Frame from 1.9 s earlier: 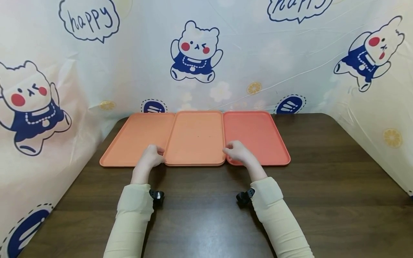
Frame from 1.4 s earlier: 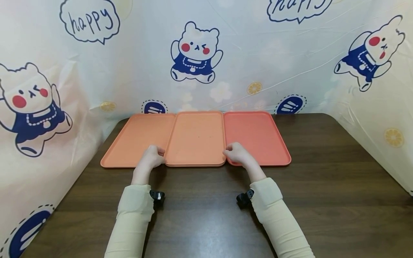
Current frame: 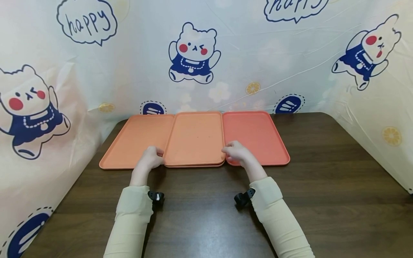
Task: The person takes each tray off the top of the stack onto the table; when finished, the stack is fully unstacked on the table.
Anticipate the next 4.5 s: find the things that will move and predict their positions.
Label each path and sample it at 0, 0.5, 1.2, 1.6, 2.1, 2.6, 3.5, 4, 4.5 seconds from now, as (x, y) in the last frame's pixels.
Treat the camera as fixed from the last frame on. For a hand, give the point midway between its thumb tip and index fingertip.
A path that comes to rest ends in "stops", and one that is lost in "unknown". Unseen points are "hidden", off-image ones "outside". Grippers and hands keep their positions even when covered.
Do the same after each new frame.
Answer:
orange plastic tray: (196, 136) (196, 136) (196, 135) (196, 135) (197, 134) (199, 133) (202, 133) (202, 133) (206, 134)
right hand: (216, 149) (217, 148) (214, 152) (218, 148) (219, 146) (221, 143) (228, 141) (226, 144) (230, 145)

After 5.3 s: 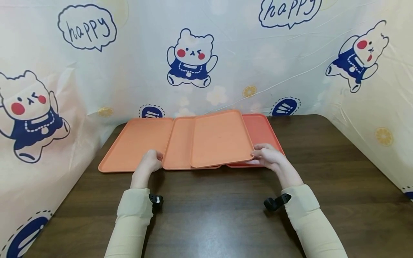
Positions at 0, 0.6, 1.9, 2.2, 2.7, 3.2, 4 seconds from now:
orange plastic tray: (220, 138) (229, 134) (246, 130) (252, 129) (259, 129) (268, 129) (279, 130)
right hand: (246, 150) (256, 149) (274, 145) (279, 145) (288, 145) (295, 145) (311, 145)

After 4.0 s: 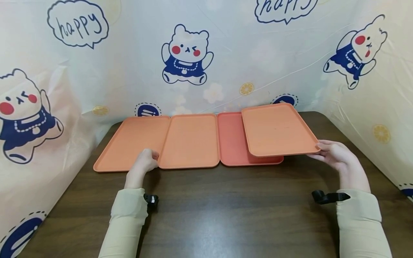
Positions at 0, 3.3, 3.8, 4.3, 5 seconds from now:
orange plastic tray: (276, 128) hidden hidden hidden (302, 133)

